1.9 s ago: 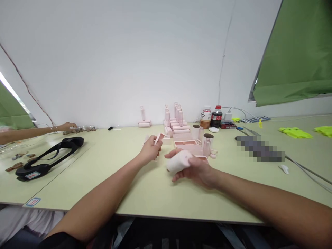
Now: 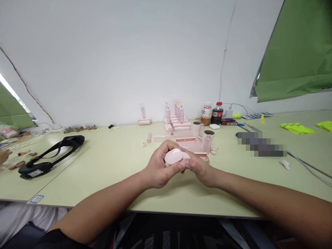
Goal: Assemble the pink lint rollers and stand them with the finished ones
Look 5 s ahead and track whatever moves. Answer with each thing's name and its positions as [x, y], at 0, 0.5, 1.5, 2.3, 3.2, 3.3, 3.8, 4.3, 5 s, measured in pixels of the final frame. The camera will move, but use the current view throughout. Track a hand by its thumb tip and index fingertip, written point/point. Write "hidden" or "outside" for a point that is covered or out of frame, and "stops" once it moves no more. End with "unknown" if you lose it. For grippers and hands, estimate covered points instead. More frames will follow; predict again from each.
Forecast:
white adhesive roll: [184, 158] [179, 167] [183, 151] hidden [192, 141] [191, 141] [190, 146] [186, 170] [207, 194]
pink roller housing: [174, 157] [172, 164] [175, 153] hidden [184, 143] [184, 144] [182, 148] [181, 164] [196, 192]
clear pink tube handle: [149, 138] [149, 138] [152, 141] [165, 137] [171, 145] [171, 145] [171, 149] [180, 137] [174, 158]
pink cap with hanging loop: [144, 144] [144, 144] hidden hidden hidden hidden hidden [143, 139] [164, 147]
left hand: [185, 164]/[179, 154] [184, 163]/[181, 146] [154, 146]/[149, 146] [161, 141]/[162, 141] [168, 150]/[170, 143] [168, 150]/[170, 144] [170, 152]/[171, 147] [148, 135]/[145, 135] [166, 143]/[165, 142]
right hand: [182, 158]/[171, 159] [176, 157]/[173, 171] [176, 151]/[176, 155] unknown

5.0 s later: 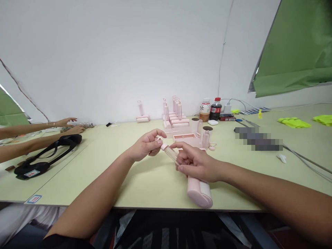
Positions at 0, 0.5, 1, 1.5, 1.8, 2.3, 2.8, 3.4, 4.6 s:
white adhesive roll: [205, 190] [215, 193] [225, 193] [215, 189] [211, 182] [167, 134] [164, 133] [164, 136] [148, 128]
pink roller housing: [195, 188] [204, 193] [226, 187] [223, 183] [218, 175] [172, 137] [170, 134] [169, 136] [146, 126]
clear pink tube handle: [173, 155] [179, 160] [185, 165] [195, 157] [200, 150] hidden [186, 134] [184, 137] [143, 114]
pink cap with hanging loop: [162, 145] [169, 154] [171, 155] [179, 138] [190, 130] hidden [206, 132] [202, 137] [140, 103]
translucent roller cover: [167, 136] [167, 136] [167, 136] [164, 136] [163, 138] [163, 133] [161, 132] [163, 136] [149, 129]
left hand: [164, 140]/[164, 139] [172, 149]/[170, 154] [172, 149]/[175, 151] [163, 144]/[163, 134] [163, 144]/[160, 133] [157, 130]/[163, 134] [160, 132]/[168, 137] [163, 135]/[167, 137] [148, 133]/[144, 126]
right hand: [178, 168]/[169, 150] [176, 166]/[178, 169] [178, 159]/[178, 167] [185, 145]/[182, 154] [191, 136]/[189, 147] [198, 132]/[200, 128] [193, 135]/[196, 130] [189, 139]/[189, 134] [185, 146]/[180, 137]

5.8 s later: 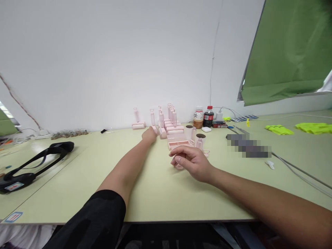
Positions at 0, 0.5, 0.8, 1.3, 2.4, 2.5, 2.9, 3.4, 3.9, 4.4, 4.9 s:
white adhesive roll: [200, 141] [200, 141] [200, 141] [200, 141] [202, 143] [201, 143] [192, 123] [162, 154] [164, 160] [164, 161] [165, 164]
round pink end cap: [179, 166] [179, 166] [179, 166] [179, 166] [179, 166] [179, 166] [179, 166] [178, 167] [177, 167] [176, 168] [173, 150]
left hand: [155, 134]/[152, 132] [154, 129]/[152, 127] [153, 125]/[152, 122] [188, 133]/[191, 127] [193, 138]/[199, 138] [195, 139]/[198, 140] [182, 119]/[182, 119] [160, 147]/[159, 148] [165, 155]/[163, 150] [169, 165]/[165, 149] [173, 171]/[172, 158]
right hand: [175, 159]/[171, 156] [170, 167]/[166, 166] [170, 169]/[166, 168] [168, 170]/[164, 169] [169, 182]/[163, 182] [169, 182]/[163, 182] [181, 159]/[176, 162] [182, 172]/[183, 176] [183, 172]/[184, 176] [179, 170]/[181, 174] [177, 153]/[172, 148]

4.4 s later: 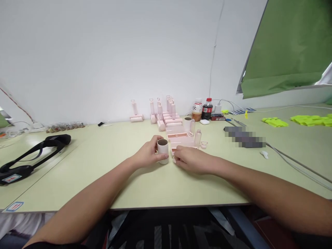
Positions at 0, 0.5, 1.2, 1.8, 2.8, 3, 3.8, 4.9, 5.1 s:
white adhesive roll: [163, 151] [165, 154] [164, 155] [163, 152] [155, 143] [153, 141] stops
round pink end cap: [175, 159] [172, 141] [170, 146] [168, 144] [147, 137] hidden hidden hidden hidden
round pink end cap: hidden hidden hidden hidden hidden [179, 164] [178, 163] [182, 175] [179, 187]
left hand: [168, 156]/[164, 141] [171, 162]/[171, 150] [174, 163]/[173, 149] [172, 158]/[170, 145] [149, 129]/[143, 134] [146, 128]/[144, 133] [144, 129]/[149, 132] stops
right hand: [177, 161]/[179, 165] [175, 145]/[171, 139] [173, 149]/[176, 151] [172, 153]/[170, 145] [187, 160]/[185, 160] [182, 164]/[180, 161] [181, 165]/[184, 165] [181, 163]/[178, 162] [175, 168]/[171, 163]

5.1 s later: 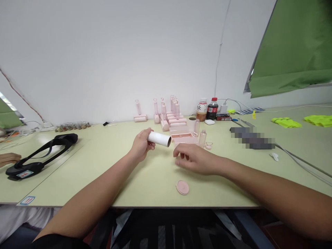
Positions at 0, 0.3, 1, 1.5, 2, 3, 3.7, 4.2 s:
white adhesive roll: [159, 139] [160, 139] [159, 138] [162, 141] [166, 143] [170, 148] [160, 137] [160, 142]
round pink end cap: hidden hidden hidden hidden hidden [172, 160] [162, 149] [162, 153]
round pink end cap: [183, 187] [181, 179] [185, 169] [181, 140] [179, 143] [169, 137] [157, 127] [158, 130]
pink roller housing: [182, 150] [182, 150] [182, 150] [182, 150] hidden hidden [184, 152] [196, 172]
left hand: [151, 128]/[153, 132] [151, 128]/[153, 132] [152, 131]/[152, 134] [156, 134]/[154, 137] [160, 134]/[156, 138] [175, 156]/[174, 144] [164, 140]/[155, 124] [165, 141]/[158, 130]
right hand: [179, 167]/[175, 163] [184, 184]/[182, 185] [188, 172]/[190, 171] [176, 146]/[189, 147] [176, 149]/[185, 151] [176, 149]/[174, 140] [183, 156]/[178, 153] [184, 155]/[190, 156]

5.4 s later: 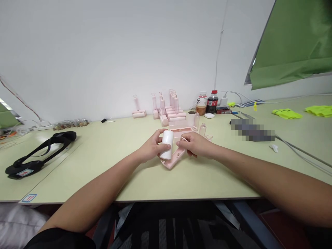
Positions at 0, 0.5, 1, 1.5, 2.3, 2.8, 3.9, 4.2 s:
white adhesive roll: [167, 145] [168, 147] [167, 144] [171, 152] [170, 153] [170, 152] [168, 146] [159, 138]
round pink end cap: [168, 132] [170, 134] [171, 133] [176, 153] [175, 155] [175, 153] [174, 144] [162, 127]
pink roller housing: [175, 156] [176, 155] [175, 149] [180, 147] [180, 148] [179, 147] [175, 145] [165, 140]
left hand: [172, 146]/[169, 132] [173, 148]/[171, 134] [168, 152]/[173, 131] [170, 160]/[175, 149] [178, 166]/[170, 151] [179, 164]/[168, 149] [174, 154]/[167, 145] [167, 136]/[163, 138]
right hand: [176, 145]/[185, 146] [176, 141]/[177, 144] [176, 136]/[174, 138] [174, 156]/[175, 154] [172, 157]/[172, 151] [172, 156]/[179, 154] [172, 150]/[168, 142] [190, 123]/[187, 119]

